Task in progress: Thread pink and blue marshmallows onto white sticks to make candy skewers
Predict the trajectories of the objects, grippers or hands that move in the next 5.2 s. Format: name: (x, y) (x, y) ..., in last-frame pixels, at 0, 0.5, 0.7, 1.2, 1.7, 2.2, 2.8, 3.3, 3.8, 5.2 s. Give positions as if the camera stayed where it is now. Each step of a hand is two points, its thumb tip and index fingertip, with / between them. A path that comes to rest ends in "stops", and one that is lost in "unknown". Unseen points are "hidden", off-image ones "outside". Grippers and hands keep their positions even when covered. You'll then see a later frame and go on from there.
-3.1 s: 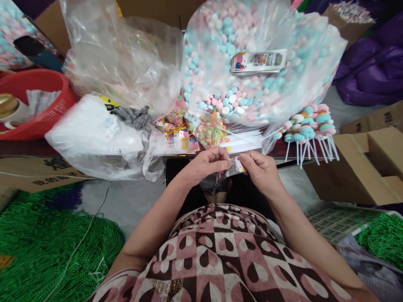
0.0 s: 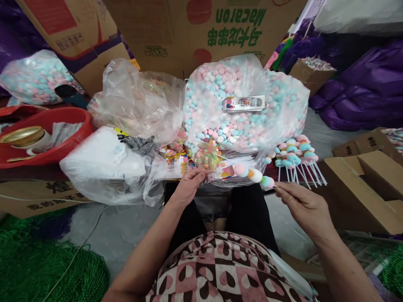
pastel marshmallow skewer: (254, 175) (253, 184) (243, 192) (237, 183) (225, 177) (222, 174) (217, 177) (213, 173) (219, 171) (210, 169)
clear printed candy wrapper: (215, 174) (221, 182) (225, 188) (217, 172) (211, 165) (218, 167) (210, 169) (209, 168) (217, 165) (209, 165)
left hand: (205, 173)/(207, 173) (212, 178)/(215, 181) (216, 180)/(218, 183) (186, 156)/(211, 150) (219, 158)/(224, 158) (228, 175)/(230, 167) (224, 167)/(225, 165) (228, 172)/(230, 172) (229, 179)/(237, 188) (224, 180)/(228, 180)
right hand: (276, 189)/(269, 185) (279, 195)/(275, 191) (269, 200)/(264, 197) (257, 197)/(255, 197) (241, 198)/(237, 197) (237, 195)/(232, 199) (233, 197)/(228, 200) (231, 198)/(225, 200) (230, 199)/(226, 203) (220, 204)/(224, 211)

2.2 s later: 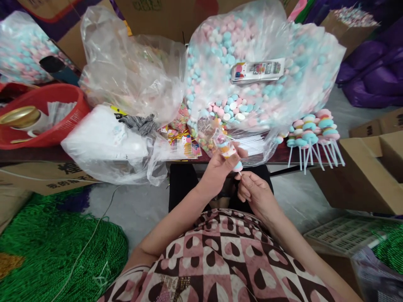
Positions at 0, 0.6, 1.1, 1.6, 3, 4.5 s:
pastel marshmallow skewer: (228, 153) (221, 157) (218, 153) (224, 150) (214, 148) (150, 137)
clear printed candy wrapper: (224, 146) (215, 148) (213, 147) (222, 144) (213, 144) (149, 134)
left hand: (235, 153)/(237, 145) (231, 145)/(232, 144) (235, 151)/(236, 151) (235, 158)/(243, 168) (229, 159)/(234, 159) (159, 143)/(165, 151)
right hand: (242, 175)/(237, 179) (238, 177)/(232, 180) (236, 178)/(229, 180) (235, 179)/(231, 183) (224, 183)/(228, 191) (185, 144)/(182, 144)

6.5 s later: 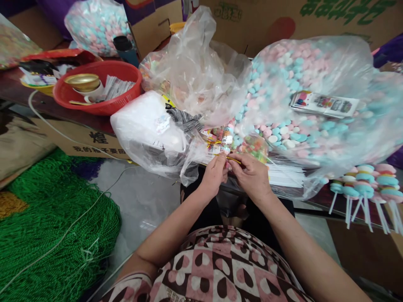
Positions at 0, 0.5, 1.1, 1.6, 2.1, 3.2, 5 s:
pastel marshmallow skewer: (227, 143) (246, 149) (263, 173) (258, 156) (265, 156) (259, 175) hidden
clear printed candy wrapper: (227, 140) (247, 146) (265, 170) (260, 154) (265, 153) (261, 170) hidden
gold twist tie: (232, 159) (239, 164) (250, 186) (249, 171) (263, 176) (257, 183) hidden
left hand: (228, 151)/(227, 164) (239, 155)/(240, 172) (254, 175)/(248, 195) (251, 164)/(247, 180) (262, 164)/(268, 151) (254, 164)/(259, 168) (257, 173)/(260, 168)
right hand: (232, 159)/(226, 157) (242, 164)/(242, 168) (250, 183)/(249, 184) (253, 172)/(250, 175) (268, 174)/(262, 178) (266, 181)/(261, 182) (341, 276)/(337, 275)

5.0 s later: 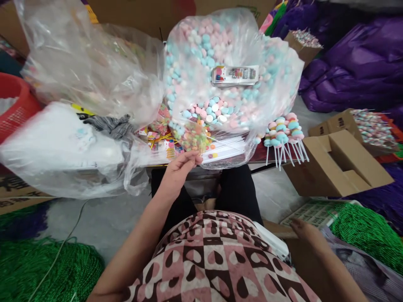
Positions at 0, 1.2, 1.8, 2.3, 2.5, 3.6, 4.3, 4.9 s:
clear printed candy wrapper: hidden (168, 149) (191, 149) (203, 152) (205, 156) (213, 146) (206, 146) (206, 154)
pastel marshmallow skewer: hidden hidden hidden hidden hidden (297, 131) (307, 123) (251, 156)
left hand: (195, 159)/(199, 153) (168, 142)/(169, 148) (189, 151)/(192, 141) (196, 150)/(192, 159) (198, 148)/(193, 162) (205, 148)/(208, 150) (199, 146)/(200, 145) (195, 155)/(201, 153)
right hand: (288, 209)/(286, 210) (215, 177)/(210, 175) (189, 146)/(188, 143) (210, 148)/(210, 140) (216, 147)/(218, 153) (306, 141)/(303, 141) (311, 139)/(301, 142) (279, 168)/(270, 164)

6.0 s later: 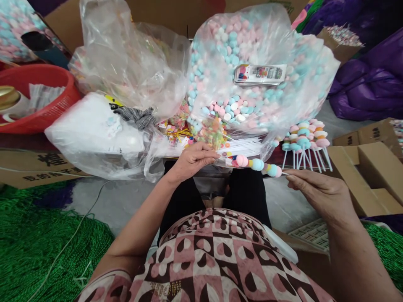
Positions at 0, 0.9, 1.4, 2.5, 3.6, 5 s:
clear printed candy wrapper: (222, 159) (224, 167) (213, 146) (212, 138) (222, 136) (234, 148)
pastel marshmallow skewer: (258, 165) (245, 172) (234, 160) (215, 143) (223, 144) (232, 150)
left hand: (216, 160)/(222, 157) (222, 164)/(226, 164) (174, 123)/(210, 115) (231, 149)/(231, 145) (232, 160)/(236, 156) (224, 165)/(225, 152)
right hand: (286, 177)/(281, 172) (270, 180)/(264, 180) (252, 176)/(245, 176) (228, 175)/(221, 176) (228, 173)/(224, 179) (223, 173)/(221, 176)

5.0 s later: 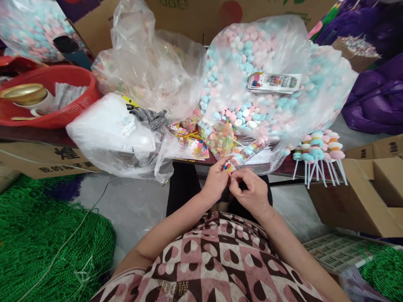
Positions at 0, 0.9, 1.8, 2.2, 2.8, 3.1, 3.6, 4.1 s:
clear printed candy wrapper: (246, 154) (251, 155) (216, 147) (216, 143) (221, 143) (256, 169) (239, 159) (210, 140)
pastel marshmallow skewer: (243, 156) (249, 158) (219, 151) (219, 148) (221, 148) (254, 174) (237, 162) (208, 144)
left hand: (234, 170)/(236, 158) (243, 179)/(245, 175) (240, 166)/(245, 173) (232, 152)/(237, 163) (233, 157)/(237, 163) (256, 194)/(259, 207) (232, 175)/(232, 190) (203, 158)/(206, 167)
right hand: (233, 178)/(231, 182) (240, 162)/(234, 160) (236, 175)/(231, 179) (232, 178)/(227, 181) (238, 181)/(237, 191) (265, 172)/(242, 154) (229, 166)/(229, 153) (208, 147)/(206, 149)

